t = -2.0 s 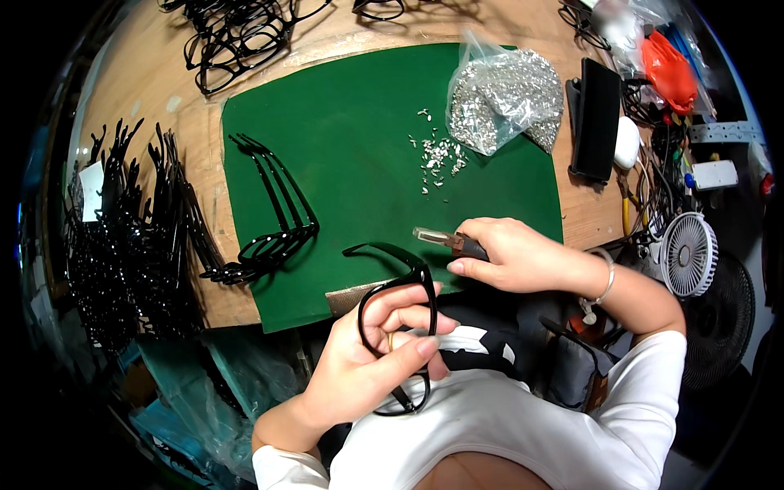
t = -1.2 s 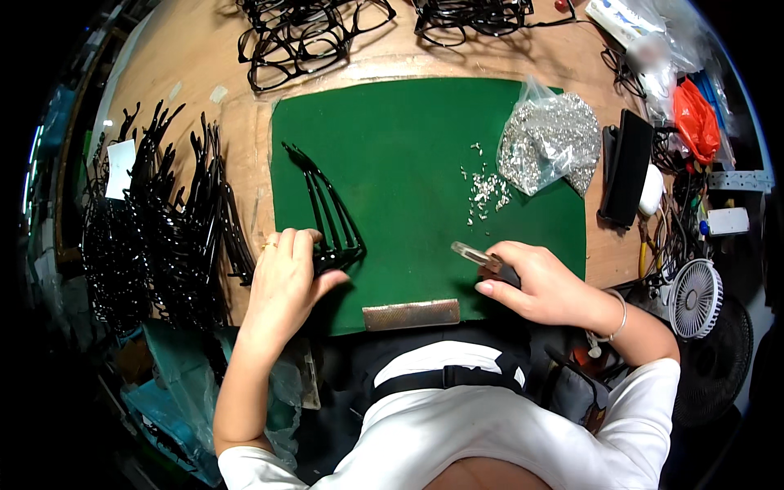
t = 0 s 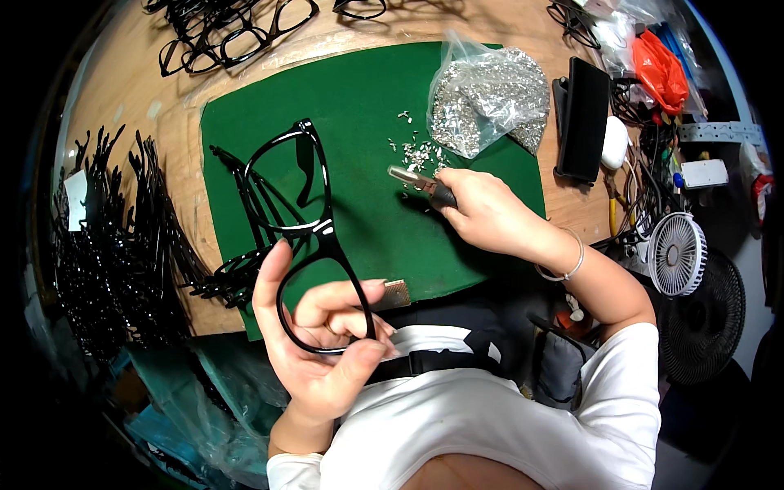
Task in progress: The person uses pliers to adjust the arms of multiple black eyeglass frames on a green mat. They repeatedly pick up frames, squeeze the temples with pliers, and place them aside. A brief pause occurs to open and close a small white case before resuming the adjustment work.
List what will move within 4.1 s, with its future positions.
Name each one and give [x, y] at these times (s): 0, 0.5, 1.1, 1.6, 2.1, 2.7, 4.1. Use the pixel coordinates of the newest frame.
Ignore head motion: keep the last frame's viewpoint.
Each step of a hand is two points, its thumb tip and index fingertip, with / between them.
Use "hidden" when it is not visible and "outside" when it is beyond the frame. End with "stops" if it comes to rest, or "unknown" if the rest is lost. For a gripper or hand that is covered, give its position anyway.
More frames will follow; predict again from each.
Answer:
metal pliers with dark handles: [426, 186] [495, 234] [485, 218] [449, 322] [455, 290] [431, 204] [462, 217]
black eyeglass frame: [318, 233] [382, 192] [407, 179] [367, 209] [369, 197] [376, 309] [415, 346]
left hand: [382, 349]/[270, 247] [443, 298]/[350, 207] [461, 292]/[375, 187] [412, 336]/[330, 216] [412, 320]/[332, 205] [403, 382]/[359, 302] [432, 355]/[419, 278]
right hand: [443, 209]/[448, 199] [458, 261]/[465, 254] [456, 274]/[453, 271] [452, 364]/[450, 331] [462, 324]/[470, 295] [447, 226]/[442, 201] [431, 275]/[435, 279]

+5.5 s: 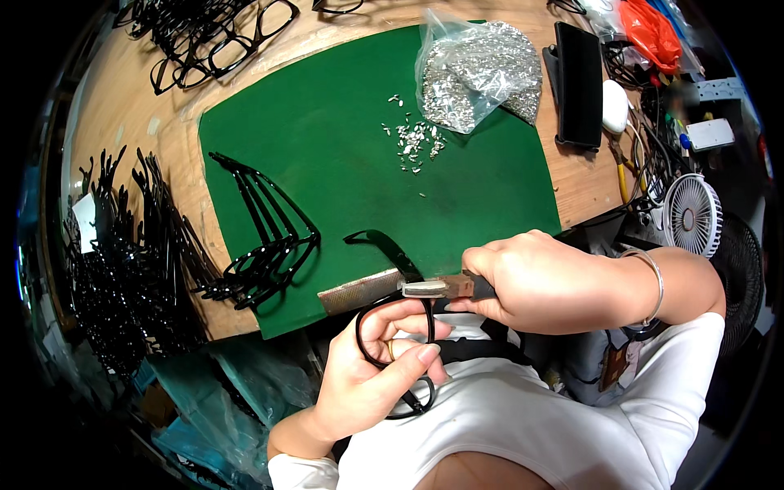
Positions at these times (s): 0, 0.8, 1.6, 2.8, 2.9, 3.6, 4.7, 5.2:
metal pliers with dark handles: [453, 287] [455, 220] [439, 201] [447, 195] [447, 181] [413, 196] [448, 285] [420, 297]
black eyeglass frame: [402, 343] [286, 267] hidden hidden hidden hidden hidden hidden
black eyeglass frame: hidden hidden hidden [284, 213] [295, 213] [298, 212] [319, 207] [322, 210]
left hand: [424, 356]/[419, 297] [314, 281]/[292, 244] [125, 240]/[132, 224] [327, 294]/[257, 233] [344, 293]/[265, 231] [386, 298]/[272, 224] [388, 325]/[293, 219] [386, 317]/[297, 222]
right hand: [455, 311]/[483, 286] [449, 250]/[460, 233] [435, 232]/[455, 222] [460, 211]/[447, 180] [460, 200]/[451, 174] [435, 205]/[436, 189] [434, 325]/[442, 307] [420, 321]/[443, 299]

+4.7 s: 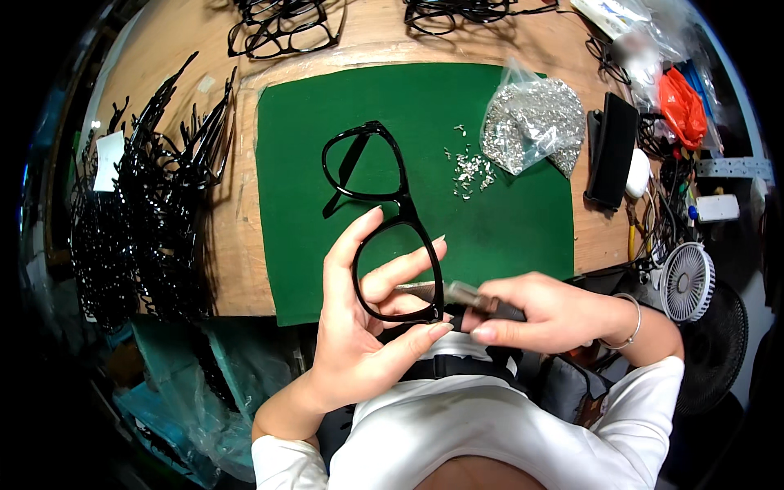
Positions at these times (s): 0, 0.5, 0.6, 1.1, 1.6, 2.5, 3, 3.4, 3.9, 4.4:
metal pliers with dark handles: [484, 303] [455, 310] [463, 296] [478, 227] [459, 191] [472, 217] [476, 220] [478, 222] [470, 227] [470, 305]
black eyeglass frame: [401, 208] [402, 212] [401, 209] [396, 280] [411, 309] [435, 309] [434, 339] [433, 336] [425, 336] [404, 342]
left hand: [438, 327]/[371, 213] [434, 321]/[369, 217] [431, 314]/[367, 211] [422, 340]/[375, 277] [416, 314]/[419, 328] [449, 330]/[441, 269] [450, 347]/[446, 275] [447, 346]/[445, 280] [442, 346]/[438, 277] [423, 361]/[430, 309]
right hand: [470, 335]/[471, 322] [455, 330]/[472, 315] [474, 323]/[477, 307] [486, 247]/[488, 205] [473, 212]/[482, 201] [446, 267]/[454, 264] [458, 269]/[463, 281] [446, 275]/[455, 269] [444, 280]/[447, 277] [466, 335]/[459, 315]

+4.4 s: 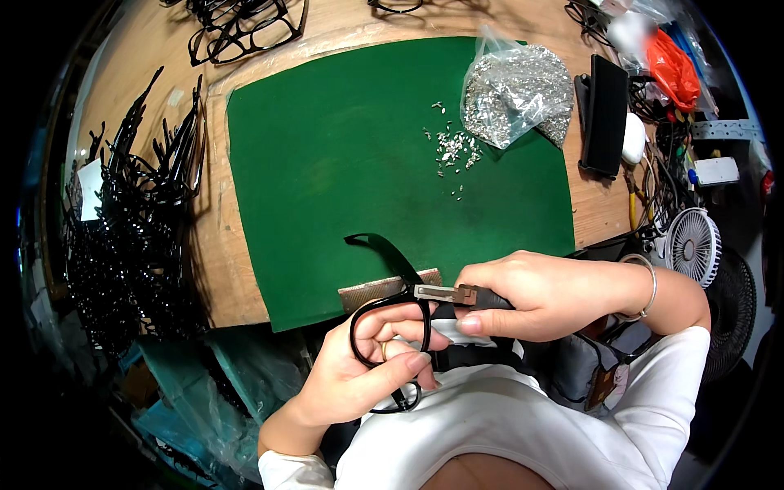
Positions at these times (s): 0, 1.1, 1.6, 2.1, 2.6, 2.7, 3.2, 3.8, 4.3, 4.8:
metal pliers with dark handles: [464, 295] [470, 238] [476, 217] [487, 229] [460, 238] [479, 225] [442, 188] [520, 243] [514, 261] [477, 320]
black eyeglass frame: [396, 343] [308, 223] stops
black eyeglass frame: hidden hidden hidden [373, 34] [336, 137] [321, 159] [430, 280] [414, 214] [405, 214] [402, 222]
left hand: [418, 360]/[421, 304] [331, 240]/[335, 211] [244, 4]/[252, 3] [465, 168]/[371, 85] [367, 194]/[326, 165] [376, 240]/[309, 211] [473, 368]/[415, 284] [482, 290]/[408, 225] [464, 328]/[378, 222] [449, 337]/[372, 228]
right hand: [461, 330]/[454, 306] [465, 261]/[467, 240] [466, 241]/[471, 225] [479, 231]/[470, 195] [483, 243]/[476, 202] [495, 241]/[493, 201] [468, 204]/[467, 188] [482, 279]/[485, 268] [490, 314]/[482, 296] [477, 349]/[493, 327]

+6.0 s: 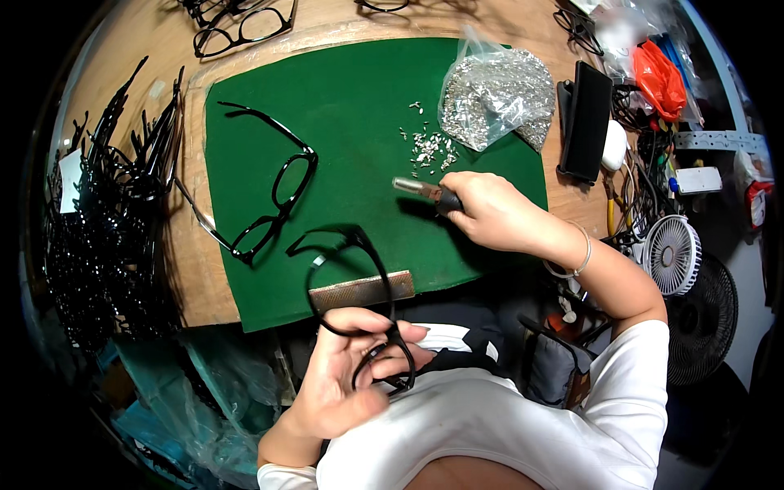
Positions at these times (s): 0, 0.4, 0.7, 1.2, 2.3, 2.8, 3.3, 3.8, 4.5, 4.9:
metal pliers with dark handles: [431, 192] [449, 221] [456, 222] [458, 249] [450, 229] [434, 222] [441, 226] [430, 240] [431, 199] [512, 232]
black eyeglass frame: [377, 325] [391, 318] [408, 299] [383, 345] [413, 330] [267, 208] [251, 228] stops
black eyeglass frame: [240, 31] [240, 31] [240, 31] [240, 31] [240, 31] [240, 31] [239, 38] [325, 163] [364, 204] [410, 173]
left hand: [389, 394]/[375, 312] [409, 333]/[383, 276] [436, 313]/[400, 259] [405, 362]/[397, 287] [436, 343]/[429, 278] [293, 208]/[282, 169] [212, 37]/[211, 33] [218, 279]/[233, 204] [432, 312]/[313, 212] [464, 273]/[395, 183]
right hand: [451, 215]/[452, 204] [437, 252]/[444, 238] [417, 251]/[421, 255] [433, 304]/[436, 289] [443, 256]/[458, 236] [429, 251]/[436, 233] [435, 249]/[439, 229] [458, 249]/[444, 209] [448, 211]/[453, 201] [470, 261]/[473, 252]

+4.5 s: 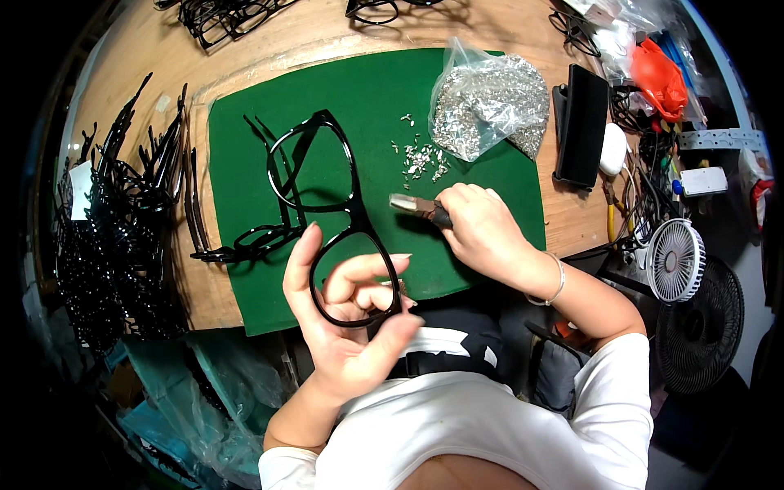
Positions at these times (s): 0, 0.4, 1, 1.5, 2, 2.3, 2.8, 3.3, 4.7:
metal pliers with dark handles: [425, 209] [496, 243] [476, 239] [467, 311] [443, 316] [472, 272] [421, 253] [406, 207] [443, 306]
black eyeglass frame: [352, 218] [398, 187] [418, 188] [371, 212] [387, 214] [384, 200] [310, 317] [400, 329] [385, 351]
left hand: [415, 320]/[302, 227] [450, 283]/[374, 200] [453, 308]/[389, 196] [415, 338]/[338, 219] [416, 330]/[345, 217] [418, 320]/[344, 207] [371, 418]/[271, 287] [415, 357]/[413, 315] [404, 367]/[409, 312]
right hand: [442, 221]/[446, 211] [453, 272]/[458, 262] [451, 294]/[437, 282] [455, 341]/[460, 326] [441, 343]/[468, 317] [464, 308]/[457, 268] [442, 258]/[429, 211] [433, 219]/[435, 207] [440, 340]/[458, 322]

